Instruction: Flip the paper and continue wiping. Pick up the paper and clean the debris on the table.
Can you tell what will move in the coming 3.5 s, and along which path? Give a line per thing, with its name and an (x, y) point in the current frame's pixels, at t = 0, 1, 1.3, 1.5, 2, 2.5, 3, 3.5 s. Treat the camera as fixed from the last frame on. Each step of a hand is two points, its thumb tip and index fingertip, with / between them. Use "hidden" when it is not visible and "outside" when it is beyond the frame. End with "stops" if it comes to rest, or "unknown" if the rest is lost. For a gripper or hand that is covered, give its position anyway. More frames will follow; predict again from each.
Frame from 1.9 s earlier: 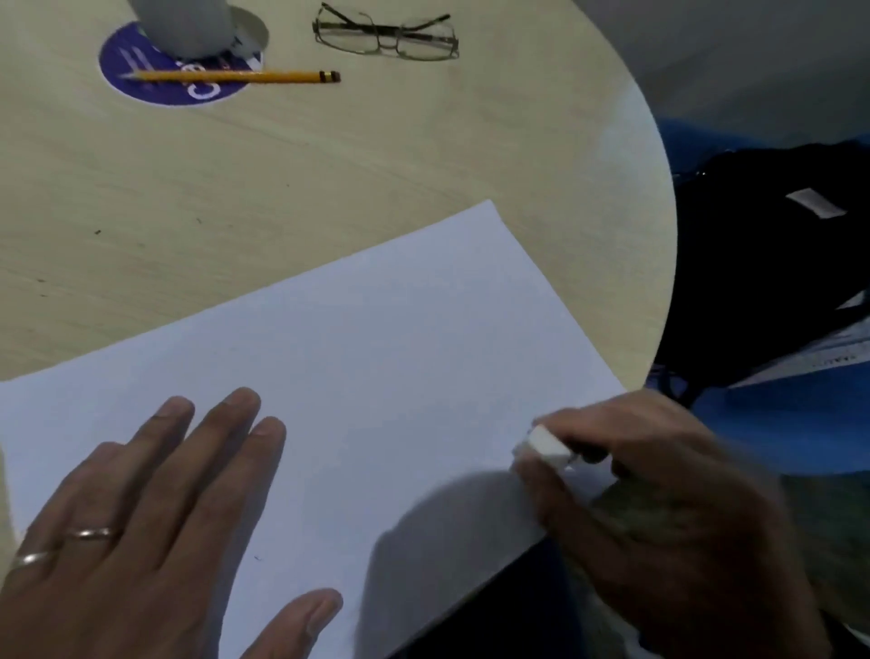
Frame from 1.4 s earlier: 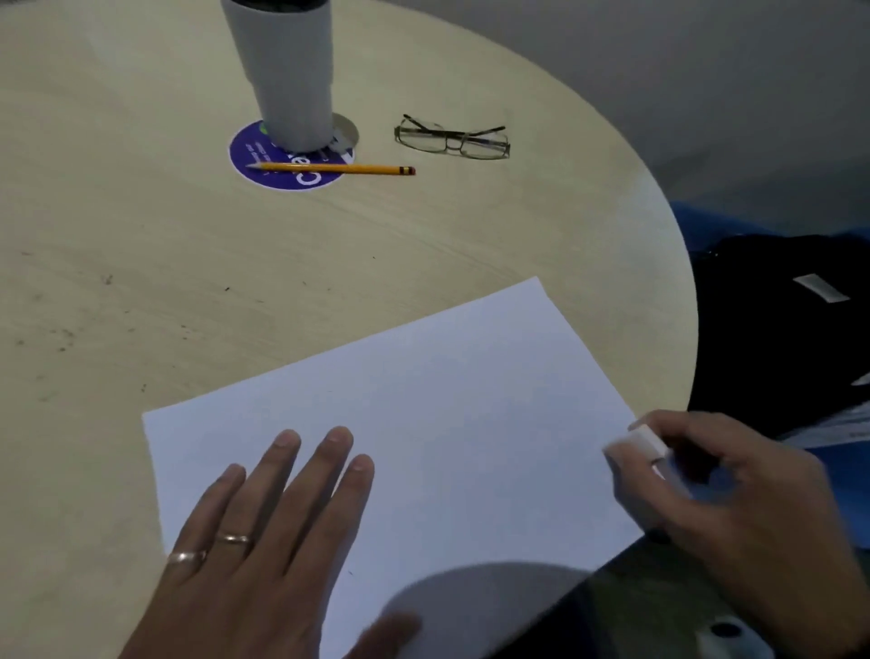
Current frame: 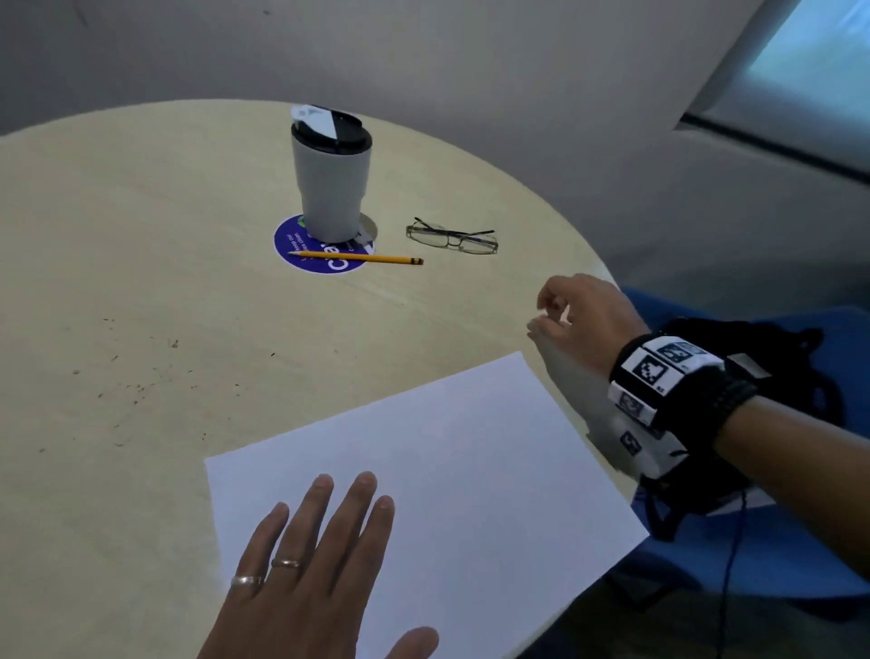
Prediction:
white sheet of paper: (428, 516) (461, 490) (494, 289) (411, 113) hidden outside (302, 106) (479, 199)
small white eraser: hidden (562, 417) (562, 417) (562, 417) (562, 417) (562, 417) (575, 342) (579, 321)
left hand: (423, 624)/(372, 511) (400, 600)/(358, 474) (519, 490)/(405, 251) (585, 467)/(505, 179) (180, 298)/(95, 135) (158, 171)/(148, 136) (128, 213)/(78, 273) (354, 271)/(368, 282)
right hand: (537, 322)/(545, 317) (539, 407)/(568, 424) (587, 168)/(575, 214) outside/(562, 46) unknown

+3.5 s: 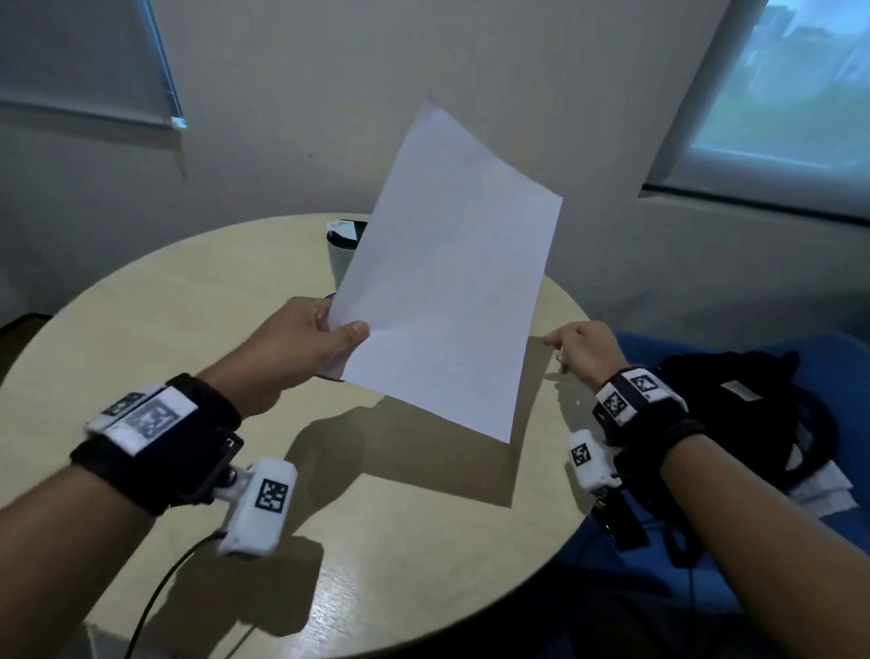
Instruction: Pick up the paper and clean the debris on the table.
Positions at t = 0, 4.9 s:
white sheet of paper: (446, 272) (650, 361)
left hand: (364, 323)/(373, 329) (483, 457)/(463, 390)
right hand: (566, 341)/(545, 348) (722, 316)/(720, 327)

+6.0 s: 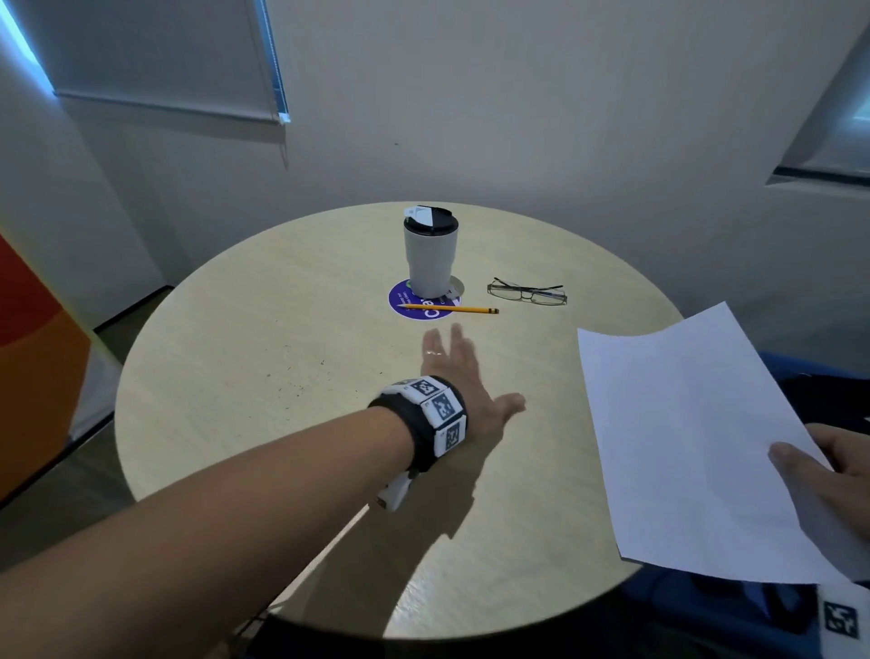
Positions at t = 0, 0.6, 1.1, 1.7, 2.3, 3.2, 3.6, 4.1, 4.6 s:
white sheet of paper: (696, 446) (615, 437) (601, 430) (578, 401) (538, 379) stops
left hand: (520, 403)/(466, 340) (505, 415)/(486, 362) (448, 409)/(410, 342) (250, 408)/(256, 383) (267, 436)/(278, 413) (248, 451)/(189, 420) (228, 430)/(170, 415) (241, 434)/(190, 416) (240, 438)/(203, 413)
right hand: (793, 458)/(786, 459) (685, 453)/(677, 460) (734, 439)/(743, 420) (576, 427)/(558, 390) (498, 525)/(522, 444) (343, 462)/(385, 401) (325, 459)/(353, 397) (322, 425)/(357, 368) (315, 404)/(350, 355)

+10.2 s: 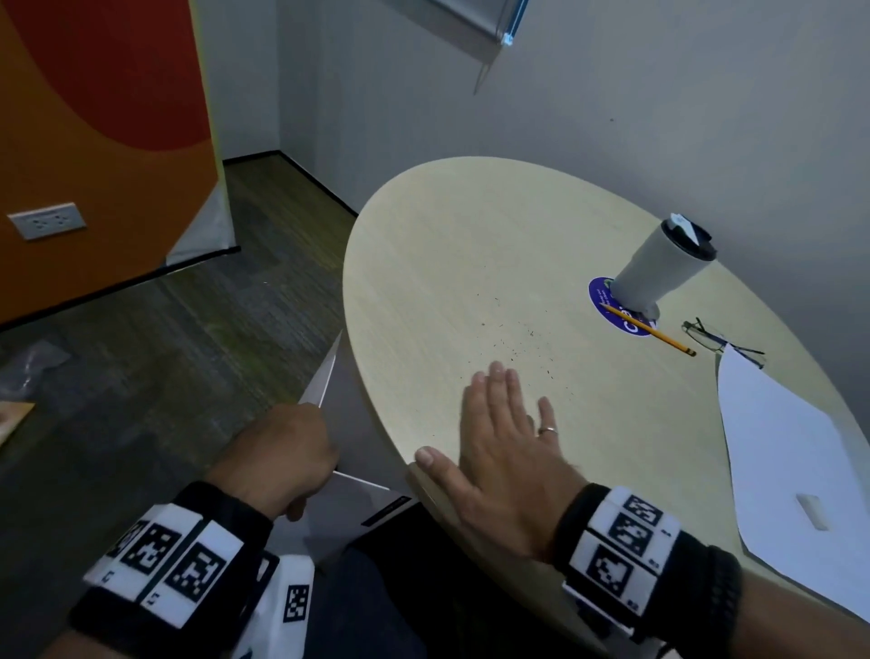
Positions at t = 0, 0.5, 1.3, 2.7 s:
small white trash bin: (351, 455) (350, 457) (355, 458) (357, 476)
right hand: (420, 448)/(475, 375) (384, 454)/(429, 368) (427, 461)/(490, 390) (513, 436)/(531, 379)

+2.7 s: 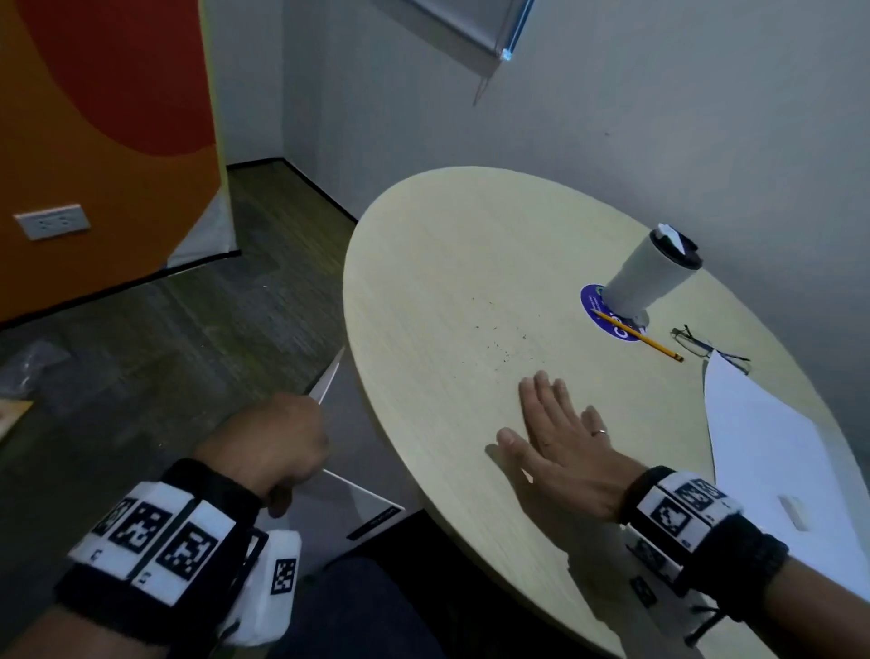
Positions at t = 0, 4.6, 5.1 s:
small white trash bin: (353, 469) hidden (352, 446)
right hand: (504, 431)/(523, 379) (517, 269)/(541, 259) (486, 261)/(500, 245)

